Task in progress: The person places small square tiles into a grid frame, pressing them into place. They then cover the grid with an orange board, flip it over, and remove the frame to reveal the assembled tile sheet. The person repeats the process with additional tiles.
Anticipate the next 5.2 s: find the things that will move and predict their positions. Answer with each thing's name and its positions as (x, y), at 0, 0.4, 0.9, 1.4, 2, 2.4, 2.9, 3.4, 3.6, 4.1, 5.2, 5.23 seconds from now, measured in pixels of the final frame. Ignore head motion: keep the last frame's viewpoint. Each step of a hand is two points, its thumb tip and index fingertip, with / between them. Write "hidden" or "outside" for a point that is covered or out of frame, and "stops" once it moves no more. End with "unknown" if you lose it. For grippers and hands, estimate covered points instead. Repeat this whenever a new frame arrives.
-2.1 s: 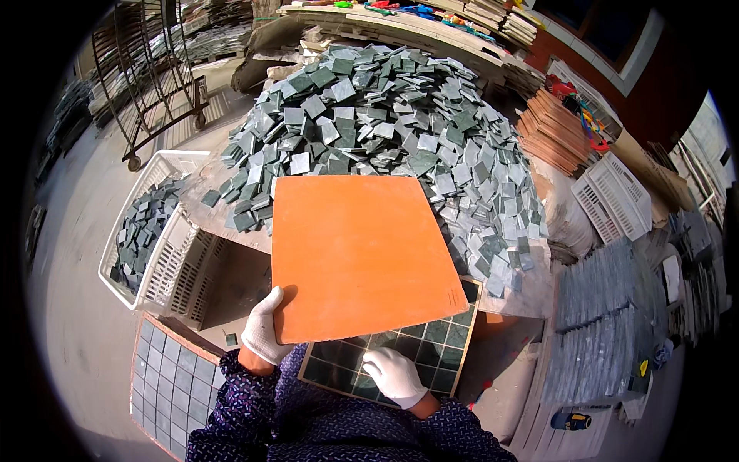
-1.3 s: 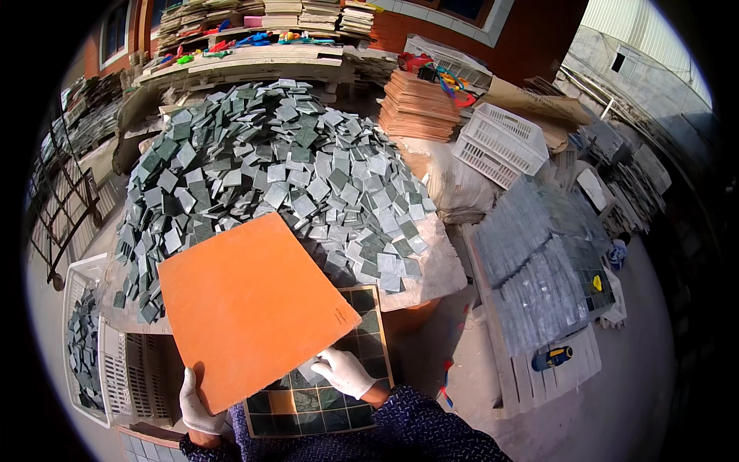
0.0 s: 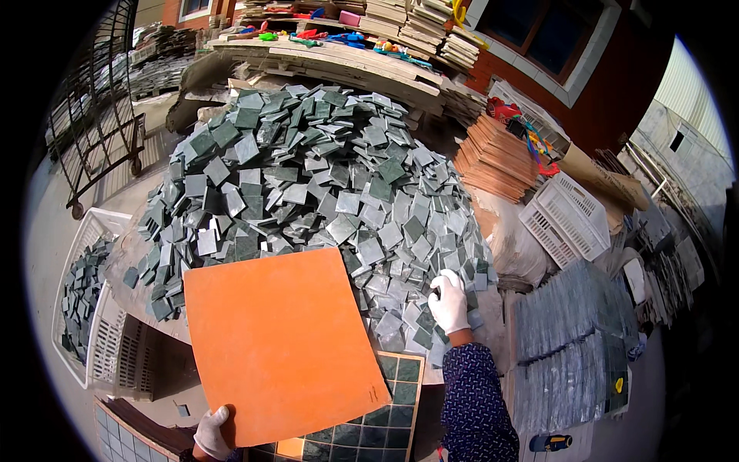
orange square board: (281, 344) (282, 343) (284, 348) (278, 352) (273, 350) (276, 350) (282, 348) (278, 349) (271, 350) (281, 404) (334, 409) (332, 409)
dark green square tile: hidden (437, 280) (442, 318) (416, 418) (297, 442) (289, 448) (289, 448) hidden hidden hidden hidden hidden
left hand: (225, 408)/(234, 388) (227, 405)/(239, 387) (226, 412)/(238, 392) (210, 409)/(230, 388) (212, 400)/(229, 386) (205, 402)/(221, 385) (199, 398)/(217, 385) (202, 399)/(223, 387) (203, 398)/(221, 385) outside/(213, 435) (267, 389)/(277, 387) (267, 391)/(276, 388)
right hand: (431, 294)/(435, 284) (418, 295)/(432, 276) (440, 330)/(452, 300) (421, 426)/(411, 397) (301, 451)/(296, 433) (407, 444)/(415, 431) outside/(321, 459) (290, 450)/(289, 415) (372, 401)/(363, 391) (379, 459)/(373, 451) (401, 422)/(394, 414) (400, 421)/(392, 413)

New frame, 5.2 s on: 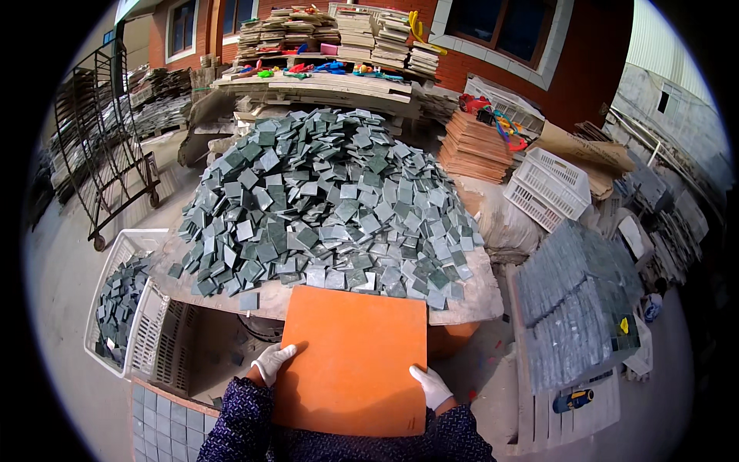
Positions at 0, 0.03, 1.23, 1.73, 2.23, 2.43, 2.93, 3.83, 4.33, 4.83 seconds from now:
yellow grid frame: hidden hidden (346, 360) (347, 359) (346, 356) (347, 356) (349, 296) (348, 218) (350, 226) (350, 226)
left hand: (295, 345)/(304, 346) (295, 347)/(303, 348) (281, 359)/(288, 340) (303, 444)/(269, 391) (302, 435)/(276, 395) (301, 435)/(278, 404) (247, 298)/(233, 264) (318, 315)/(302, 282) (314, 339)/(299, 308) (323, 371)/(299, 336)
right hand: (413, 370)/(407, 366) (412, 369)/(405, 366) (413, 346)/(409, 333) (404, 435)/(431, 396) (402, 425)/(419, 394) (408, 429)/(429, 393) (434, 290)/(448, 281) (375, 296)/(391, 268) (330, 352)/(338, 315) (399, 391)/(419, 361)

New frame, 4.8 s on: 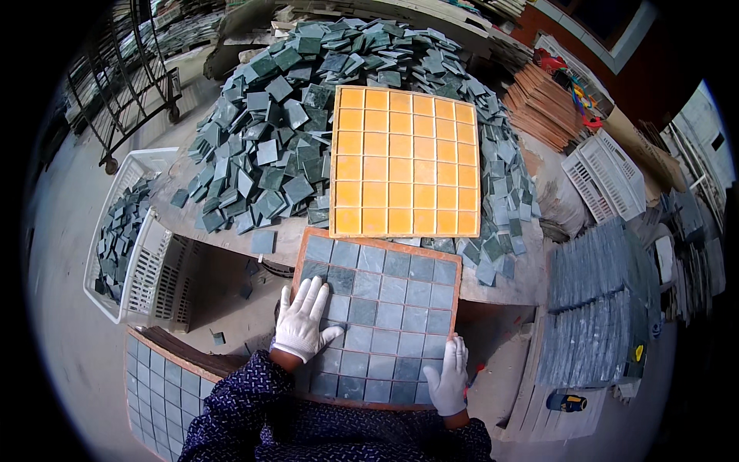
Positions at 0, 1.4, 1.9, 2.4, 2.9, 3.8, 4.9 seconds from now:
orange square board: (374, 320) (374, 320) (374, 320) (373, 322) (372, 323) (346, 361) (165, 413)
left hand: (344, 333)/(322, 287) (323, 397)/(304, 348) (362, 405)/(368, 365) (342, 364)/(328, 324) (296, 359)/(276, 331) (281, 381)/(278, 371) outside
right hand: (423, 368)/(453, 338) (401, 401)/(430, 363) (418, 374)/(444, 344) (440, 352)/(439, 355) (421, 379)/(444, 355) (456, 391)/(453, 378) (181, 395)/(175, 378)

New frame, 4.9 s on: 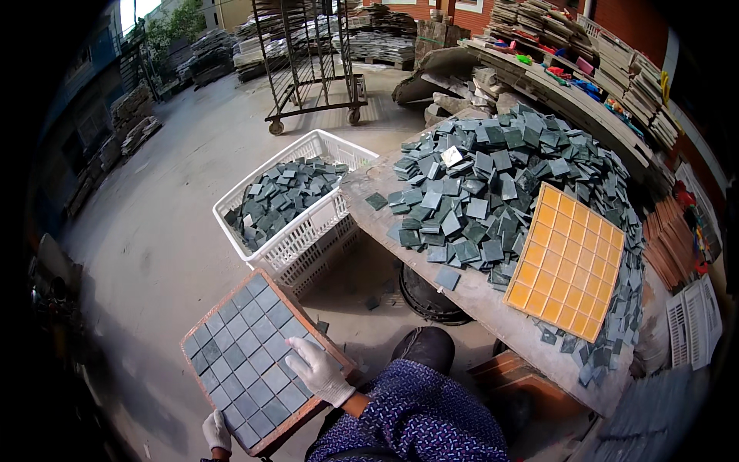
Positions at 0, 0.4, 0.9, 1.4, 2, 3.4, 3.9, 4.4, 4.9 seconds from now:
orange square board: (254, 360) (269, 319) stops
yellow grid frame: (567, 261) (567, 261) (567, 261) (566, 262) (488, 390) (485, 371) stops
bunch of gray-green tiles: hidden hidden hidden hidden hidden (544, 264) (541, 268) (535, 300) (528, 318)
left hand: (215, 409)/(223, 421) (259, 375)/(249, 365) (336, 370)/(336, 355) (384, 365)/(380, 337) (416, 389)/(419, 379) (527, 265)/(523, 238) (522, 246)/(524, 230) (530, 273)/(530, 257) (530, 309)/(532, 285)
right hand: (291, 357)/(292, 341) (435, 356)/(425, 355) (532, 348)/(529, 335) (572, 316)/(561, 311) outside/(488, 457) (567, 253)/(585, 242) (563, 258)/(581, 245) (562, 277)/(574, 263) (544, 305)/(556, 289)

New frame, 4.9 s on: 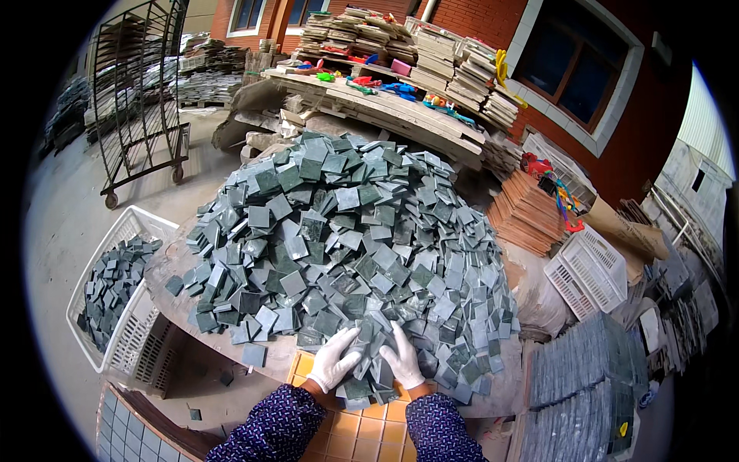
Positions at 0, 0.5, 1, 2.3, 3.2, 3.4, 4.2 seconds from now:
bunch of gray-green tiles: (368, 363) (365, 414) (356, 409) (357, 417) stops
dark green square tile: hidden hidden hidden hidden (312, 455) outside outside
dark green square tile: hidden hidden hidden (387, 455) outside outside outside
left hand: (361, 357)/(357, 330) (348, 454)/(347, 421) (349, 441)/(356, 404) (193, 374)/(191, 364) outside/(311, 450) outside/(290, 456) outside/(281, 458)
right hand: (380, 344)/(391, 322) (364, 454)/(374, 428) (353, 441)/(351, 417) (390, 454)/(390, 442) outside/(404, 457) outside outside

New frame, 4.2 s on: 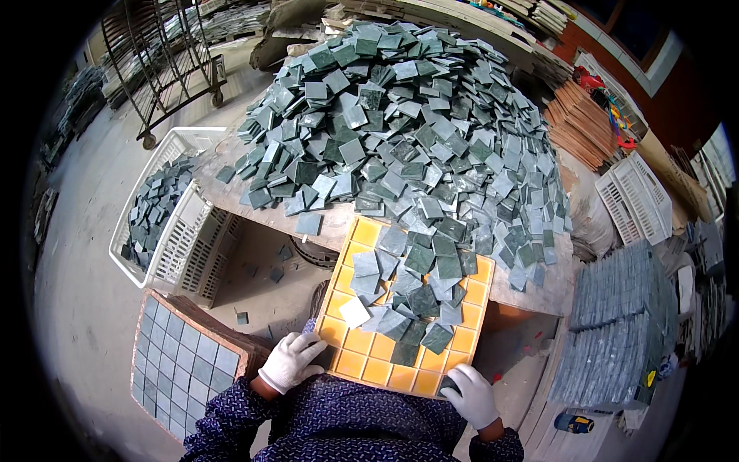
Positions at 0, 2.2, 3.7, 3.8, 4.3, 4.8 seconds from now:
dark green square tile: (322, 357) hidden (339, 353) (343, 355) (334, 359) (341, 366)
dark green square tile: (436, 338) hidden (420, 382) stops
dark green square tile: (412, 333) (412, 333) (412, 333) (412, 333) (399, 348) (371, 373)
left hand: (320, 370)/(325, 344) (376, 337)/(380, 290) (351, 371)/(342, 334) (352, 373)/(344, 336) (341, 375)/(337, 341) (346, 379)/(347, 347)
right hand: (443, 391)/(450, 374) (410, 343)/(438, 309) (409, 390)/(419, 369) (403, 387)/(412, 363) (396, 361)/(406, 333) (374, 385)/(378, 361)

